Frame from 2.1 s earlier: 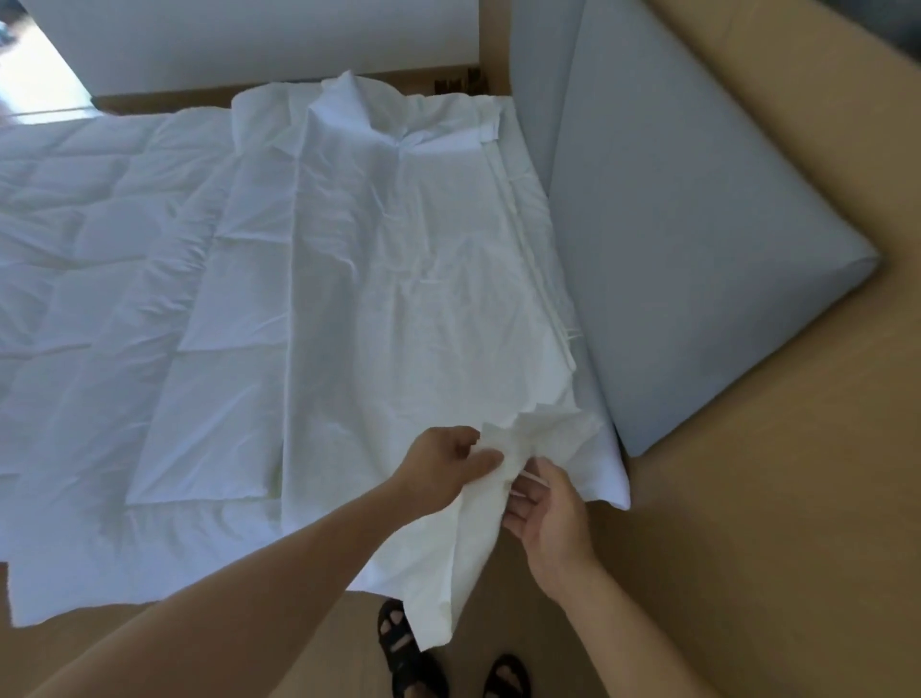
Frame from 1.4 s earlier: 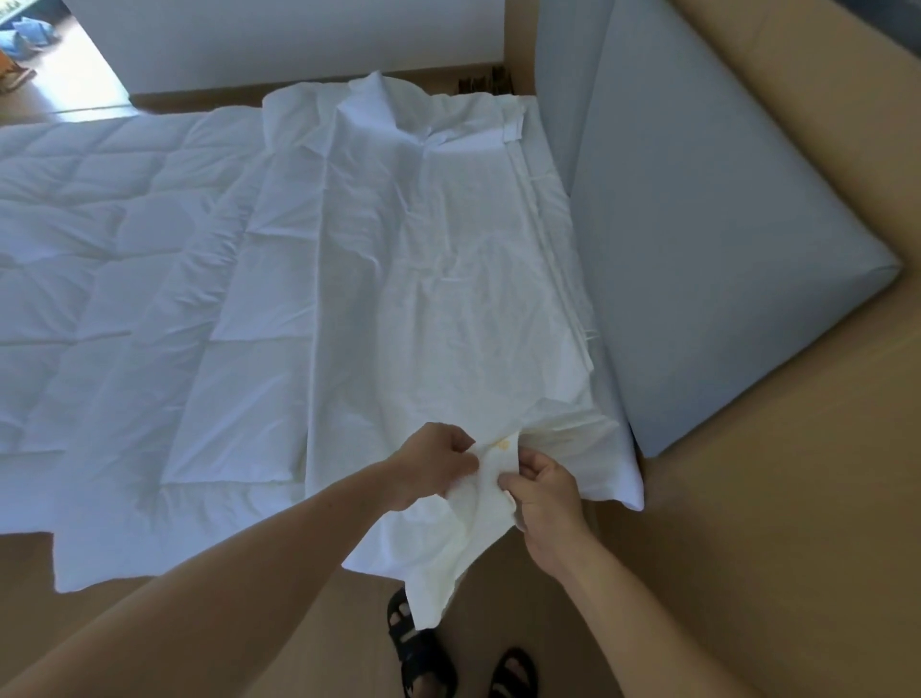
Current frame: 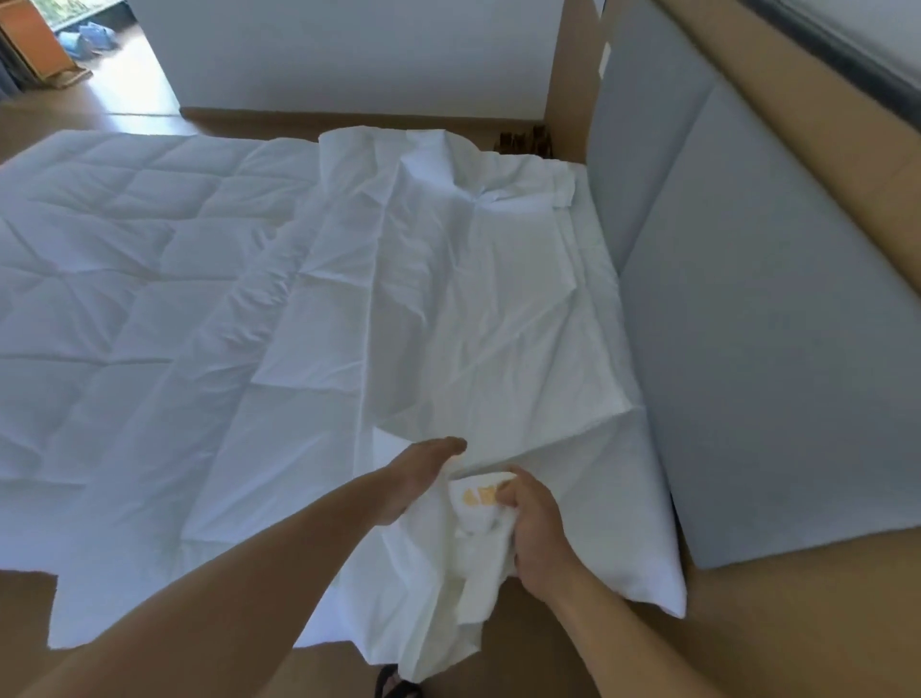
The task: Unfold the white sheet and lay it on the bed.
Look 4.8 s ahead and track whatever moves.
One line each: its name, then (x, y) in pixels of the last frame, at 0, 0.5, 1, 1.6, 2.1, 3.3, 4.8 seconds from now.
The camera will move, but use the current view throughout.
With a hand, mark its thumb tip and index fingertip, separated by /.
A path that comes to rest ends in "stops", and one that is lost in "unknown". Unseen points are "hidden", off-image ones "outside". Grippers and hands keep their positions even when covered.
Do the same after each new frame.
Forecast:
white sheet: (482, 374) (486, 365) (477, 371) (433, 374) (395, 380) (407, 322) (413, 362)
left hand: (463, 444)/(465, 445) (451, 466)/(474, 476) (396, 456)/(387, 452) (193, 368)/(209, 381) outside/(3, 487) (241, 351)/(239, 352) (65, 355)/(77, 351)
right hand: (499, 497)/(497, 497) (545, 453)/(527, 478) (500, 461)/(531, 462) (526, 424)/(544, 425) (402, 477)/(433, 466) (319, 245)/(359, 261) (173, 297)/(201, 295)

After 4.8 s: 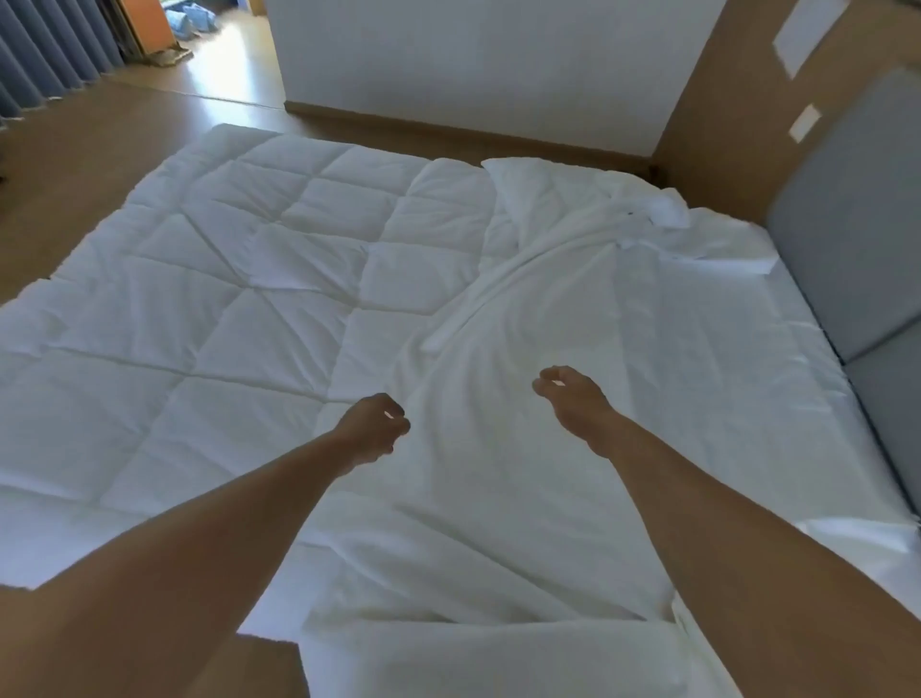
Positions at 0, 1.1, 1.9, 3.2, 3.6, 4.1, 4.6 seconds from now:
white sheet: (590, 446) (590, 446) (601, 409) (607, 415) (604, 420) (627, 427) (641, 417)
left hand: (401, 426)/(402, 419) (837, 546)/(790, 500) (898, 611)/(896, 588) (828, 527)/(815, 542) (811, 525)/(803, 532) (781, 431)/(770, 450) outside
right hand: (535, 378)/(539, 371) outside (906, 564)/(899, 583) outside outside outside outside

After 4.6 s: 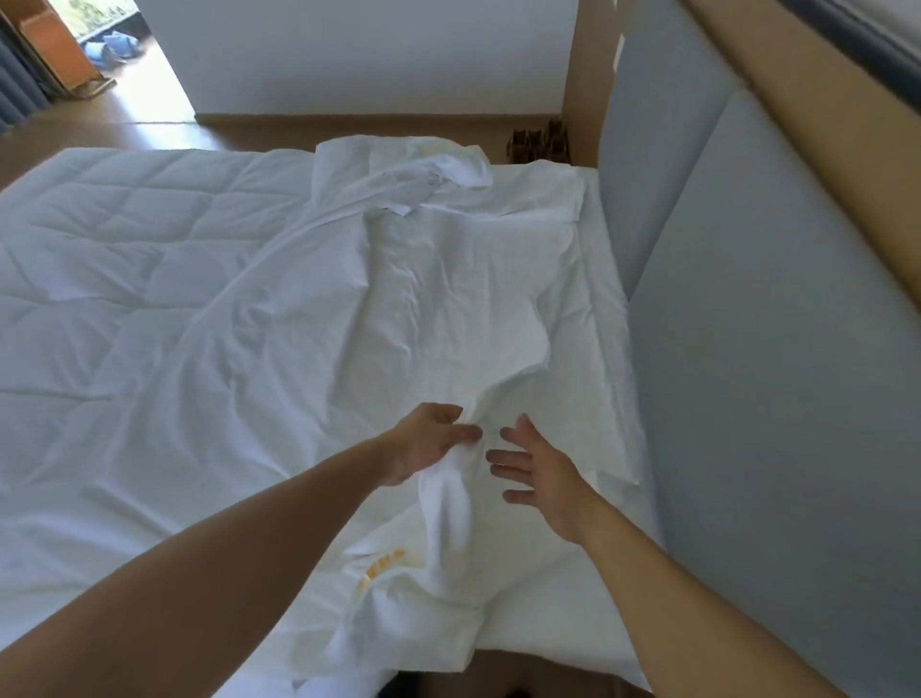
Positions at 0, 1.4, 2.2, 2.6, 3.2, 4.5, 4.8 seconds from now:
white sheet: (403, 381) (348, 356) (264, 364) (275, 369) (309, 317) (260, 325) (324, 356)
left hand: (483, 435)/(480, 441) (290, 340)/(285, 290) outside/(19, 389) (24, 336)/(39, 347) (128, 311)/(136, 317) (202, 345)/(225, 340) (277, 429)/(227, 410)
right hand: (515, 417)/(492, 436) (251, 256)/(218, 229) (215, 398)/(264, 390) (229, 444)/(281, 422) (345, 309)/(379, 322) (183, 281)/(178, 280) (305, 455)/(342, 416)

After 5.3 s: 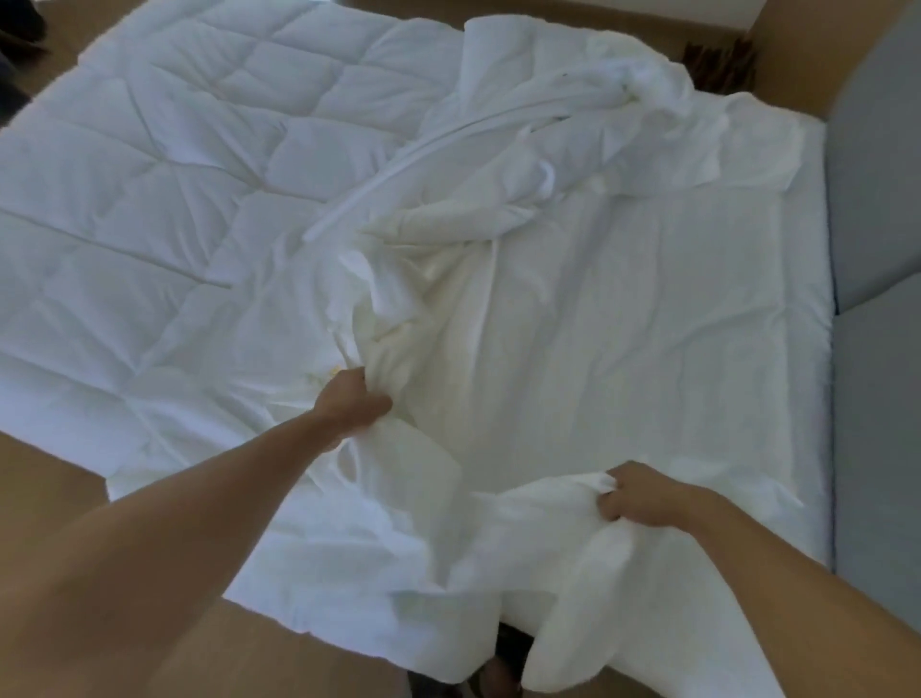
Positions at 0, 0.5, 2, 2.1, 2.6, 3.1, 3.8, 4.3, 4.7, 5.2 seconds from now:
white sheet: (518, 360) (613, 356) (645, 340) (696, 340) (823, 380) (759, 380) (757, 391) (831, 405) (788, 423) (830, 474)
left hand: (393, 406)/(387, 397) (672, 447)/(706, 443) (627, 359)/(614, 352) (713, 337)/(700, 328) (784, 350)/(750, 328) (761, 464)/(813, 402) (752, 367)/(764, 369) (733, 421)/(692, 319) (811, 391)/(794, 394) (772, 657)/(837, 567)
right hand: (604, 515)/(612, 510) (914, 577)/(889, 537) (841, 388)/(837, 397) outside outside (817, 348)/(765, 398) outside/(904, 377) outside outside (727, 499)/(702, 512)

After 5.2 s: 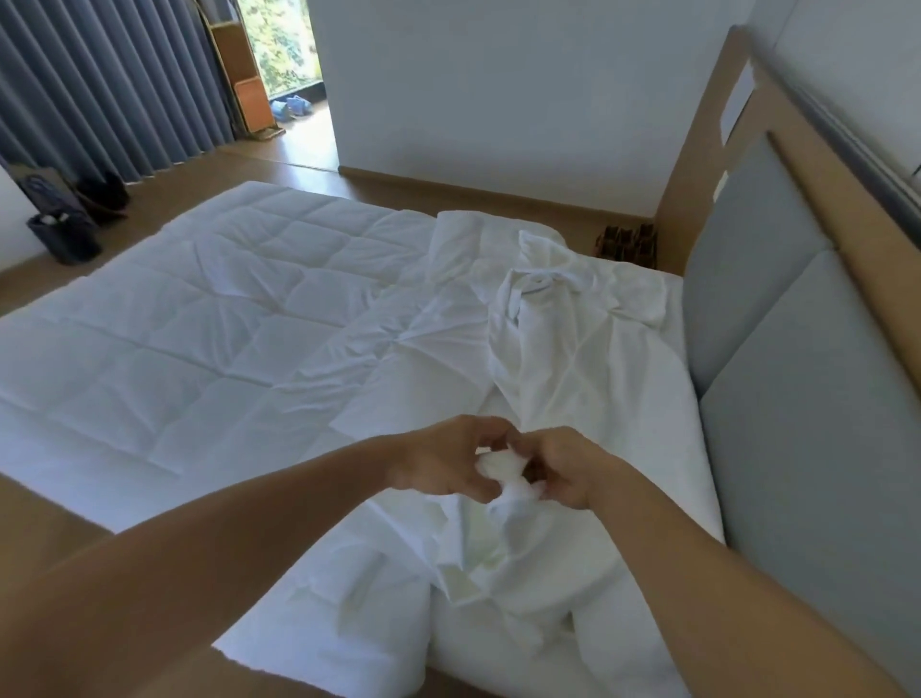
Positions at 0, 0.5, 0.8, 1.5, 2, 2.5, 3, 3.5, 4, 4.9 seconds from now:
white sheet: (561, 439) (428, 477) (420, 520) (495, 578) (483, 499) (433, 472) (436, 469) (439, 474) (457, 490) (435, 475)
left hand: (495, 491)/(527, 455) (381, 514)/(386, 512) (342, 640)/(364, 623) (413, 526)/(403, 553) (393, 493)/(410, 501) (389, 462)/(388, 465) (364, 427)/(384, 438) (340, 434)/(356, 443) (431, 450)/(441, 446) (393, 484)/(415, 465)
right hand: (512, 453)/(500, 460) (457, 394)/(451, 382) (445, 428)/(437, 425) (323, 671)/(337, 663) (450, 493)/(433, 517) (406, 436)/(400, 441) (417, 453)/(417, 475) (510, 417)/(502, 428) (467, 350)/(449, 339) (444, 377)/(434, 387)

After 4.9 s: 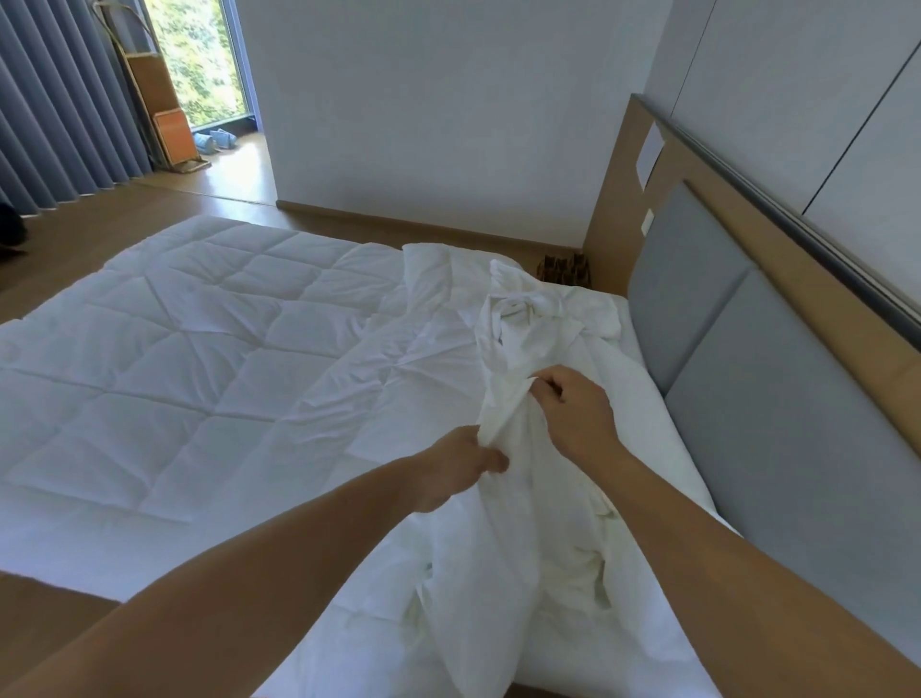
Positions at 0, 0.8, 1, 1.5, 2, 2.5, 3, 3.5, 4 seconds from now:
white sheet: (540, 461) (523, 471) (529, 472) (523, 461) (522, 460) (497, 444) (496, 449) (478, 456) (482, 477)
left hand: (507, 471)/(514, 457) (447, 430)/(408, 412) (469, 444)/(447, 424) (425, 402)/(414, 380) (461, 433)/(455, 409) (437, 400)/(434, 385) (421, 387)/(431, 375) (408, 380)/(419, 377) (449, 470)/(465, 412)
right hand: (537, 378)/(526, 387) (482, 444)/(502, 464) (446, 421)/(473, 440) (476, 460)/(498, 476) (489, 405)/(494, 398) (502, 386)/(522, 397) (436, 486)/(449, 438) (463, 388)/(495, 419) (462, 424)/(509, 450)

